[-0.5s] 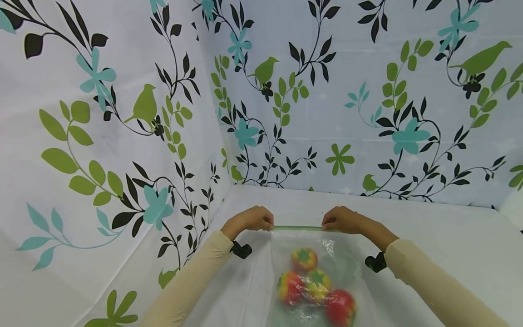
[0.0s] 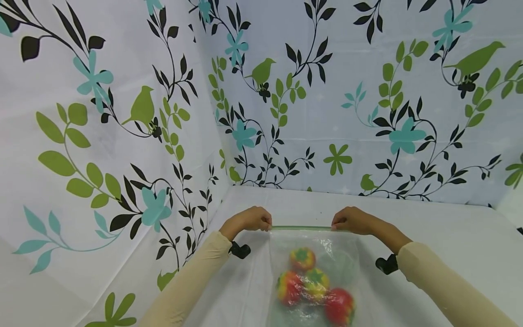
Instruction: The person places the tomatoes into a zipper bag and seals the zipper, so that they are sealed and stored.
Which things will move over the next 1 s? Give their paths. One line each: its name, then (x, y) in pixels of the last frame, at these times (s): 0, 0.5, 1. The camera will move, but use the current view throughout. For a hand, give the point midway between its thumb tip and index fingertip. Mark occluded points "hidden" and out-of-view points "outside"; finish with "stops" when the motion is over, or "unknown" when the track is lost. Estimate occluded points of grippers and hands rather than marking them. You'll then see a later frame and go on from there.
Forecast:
right hand: (327, 229) (338, 230) (346, 231)

